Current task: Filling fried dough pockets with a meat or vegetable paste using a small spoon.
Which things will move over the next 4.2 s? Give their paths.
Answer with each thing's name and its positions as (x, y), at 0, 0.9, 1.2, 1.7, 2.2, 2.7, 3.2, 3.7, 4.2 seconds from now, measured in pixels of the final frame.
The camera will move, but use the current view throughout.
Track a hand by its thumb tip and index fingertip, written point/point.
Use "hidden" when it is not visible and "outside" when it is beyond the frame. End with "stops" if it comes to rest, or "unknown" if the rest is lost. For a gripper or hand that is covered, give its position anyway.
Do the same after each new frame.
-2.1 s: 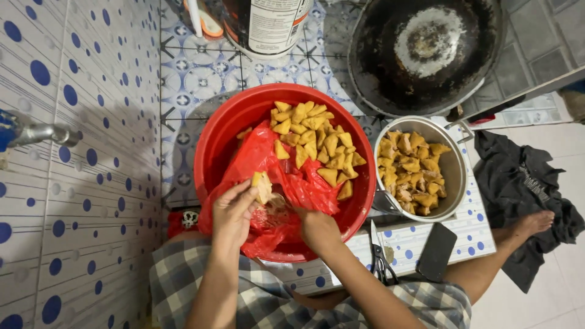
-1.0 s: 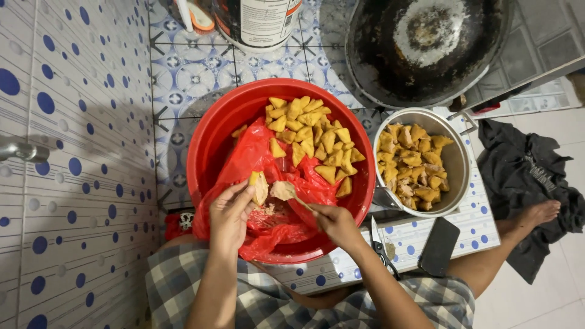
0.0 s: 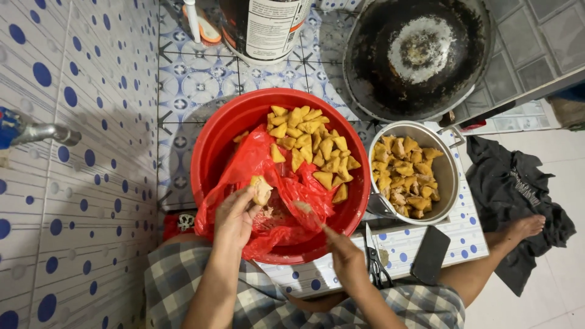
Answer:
small metal spoon: (312, 216) (324, 194) (320, 198) (335, 199) (440, 164) (466, 186) (467, 244) (448, 239) (510, 284)
fried dough pocket: (261, 190) (290, 214) (305, 227) (326, 227) (432, 179) (432, 200) (432, 200) (432, 200) hidden
left hand: (248, 192)/(249, 189) (283, 212)/(284, 204) (295, 219)/(303, 219) (297, 208)/(306, 218) (290, 202)/(298, 204) (291, 199)/(295, 201) (282, 198)/(287, 194) (281, 196)/(283, 191) (300, 164)/(295, 154)
right hand: (330, 246)/(324, 224) (341, 220)/(334, 210) (324, 240)/(321, 210) (336, 235)/(336, 222) (426, 177)/(431, 179) (455, 199)/(450, 204) (453, 255)/(442, 255) (440, 253)/(433, 254) (489, 287)/(473, 281)

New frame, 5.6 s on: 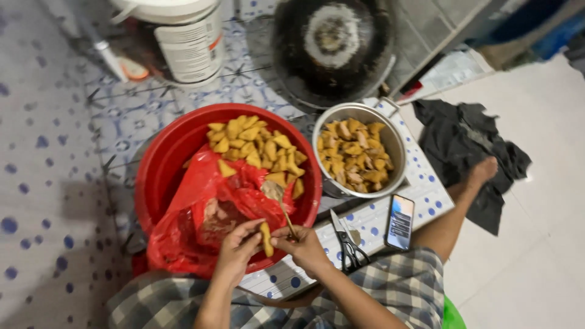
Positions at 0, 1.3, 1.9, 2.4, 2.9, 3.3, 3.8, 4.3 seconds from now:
small metal spoon: (282, 206) (265, 201) (266, 198) (253, 200) (240, 220) (239, 222) (238, 227) (234, 221)
fried dough pocket: (266, 239) (256, 236) (253, 233) (243, 231) (201, 223) stops
left hand: (259, 237)/(263, 221) (256, 234)/(256, 229) (250, 229)/(253, 222) (237, 231)/(237, 221) (200, 226)/(194, 216) (197, 226)/(192, 216) stops
right hand: (274, 243)/(273, 238) (257, 237)/(259, 235) (258, 231)/(261, 229) (250, 231)/(255, 225) (262, 228)/(260, 229) (248, 228)/(251, 222) (249, 231)/(239, 222) (252, 224)/(245, 223)

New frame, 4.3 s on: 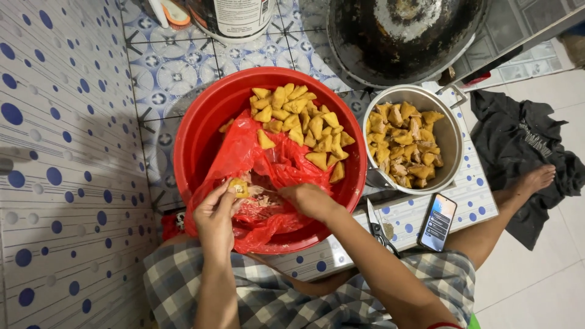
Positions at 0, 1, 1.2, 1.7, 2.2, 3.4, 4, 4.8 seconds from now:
small metal spoon: (269, 191) (287, 199) (287, 195) (280, 203) (302, 194) (297, 214) (292, 206) (301, 204)
fried dough pocket: (239, 188) (249, 193) (254, 193) (257, 196) (253, 184) (261, 191) (274, 197) (271, 196)
left hand: (234, 190)/(228, 179) (242, 192)/(240, 185) (246, 193)/(244, 186) (244, 196)/(251, 190) (241, 187)/(245, 181) (250, 193)/(257, 182) (263, 198)/(263, 190) (262, 196)/(261, 182)
right hand: (288, 198)/(279, 195) (314, 218)/(303, 210) (311, 218)/(302, 205) (315, 231)/(299, 210) (332, 227)/(324, 208) (330, 238)/(317, 221) (321, 227)/(312, 218) (334, 225)/(323, 217)

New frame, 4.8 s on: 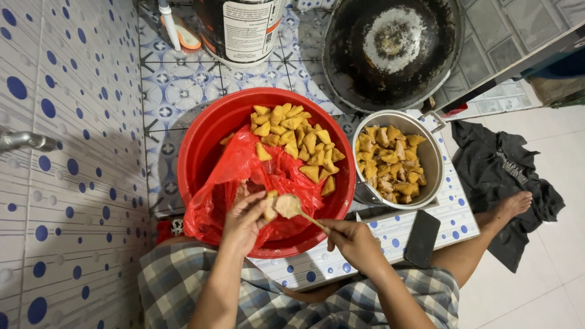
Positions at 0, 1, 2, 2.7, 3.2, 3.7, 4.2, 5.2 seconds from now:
small metal spoon: (298, 212) (302, 216) (302, 195) (379, 165) (399, 162) (410, 185) (401, 196) (301, 196)
fried dough pocket: (271, 206) (274, 208) (293, 228) (372, 188) (390, 181) hidden hidden hidden
fried dough pocket: hidden hidden hidden hidden hidden hidden (285, 141) (293, 225)
left hand: (262, 205)/(262, 192) (267, 208)/(271, 200) (282, 222)/(291, 222) (283, 205)/(295, 204) (282, 202)/(287, 201) (295, 162)/(290, 155) (292, 155)/(289, 147) (296, 242)/(295, 225)
right hand: (328, 232)/(318, 225) (327, 235)/(318, 228) (311, 231)/(309, 214) (376, 194)/(379, 185) (390, 178)/(403, 170) (394, 209)/(397, 203) (387, 215)/(386, 209) (297, 233)/(296, 228)

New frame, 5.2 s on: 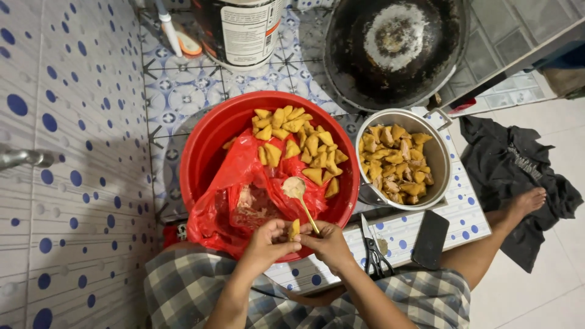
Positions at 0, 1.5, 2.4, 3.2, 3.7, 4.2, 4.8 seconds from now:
small metal spoon: (302, 201) (265, 202) (265, 207) (264, 208) (287, 201) (275, 207) (285, 216)
fried dough pocket: (294, 230) (241, 196) (245, 198) (246, 199) (247, 198) (257, 202) (256, 204)
left hand: (297, 247)/(296, 230) (238, 198)/(234, 193) (242, 200)/(238, 195) (242, 202)/(238, 197) (238, 202)/(239, 196) (245, 206)/(248, 203) (243, 207)/(252, 204)
right hand: (298, 239)/(298, 233) (281, 215)/(278, 212) (273, 214)/(272, 211) (277, 215)/(268, 213) (310, 220)/(304, 217) (303, 233)/(290, 213) (318, 243)/(302, 222)

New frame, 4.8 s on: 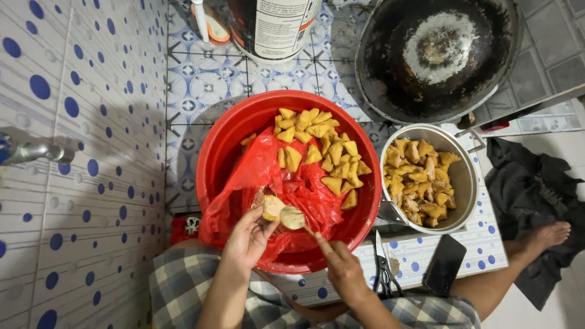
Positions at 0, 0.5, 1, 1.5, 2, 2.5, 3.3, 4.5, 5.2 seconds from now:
small metal spoon: (301, 224) (310, 219) (311, 234) (309, 217) (312, 214) (303, 222) (322, 222) (334, 214) (341, 205)
fried dough pocket: (271, 207) (276, 202) (274, 202) (288, 221) (286, 208) (282, 210) (299, 219) (287, 205) (309, 233)
left hand: (258, 209)/(267, 207) (266, 207)/(269, 192) (263, 208)/(263, 195) (280, 220)/(286, 209) (277, 210)/(282, 200) (270, 213)/(280, 209) (287, 220)/(292, 211) (277, 208)/(283, 199) (297, 233)/(304, 224)
right hand: (332, 256)/(318, 233) (337, 245)/(329, 231) (340, 253)/(331, 243) (342, 242)/(336, 229) (335, 245)/(329, 226) (329, 259)/(320, 238) (346, 249)/(338, 235) (357, 245)/(348, 233) (348, 236)/(346, 224)

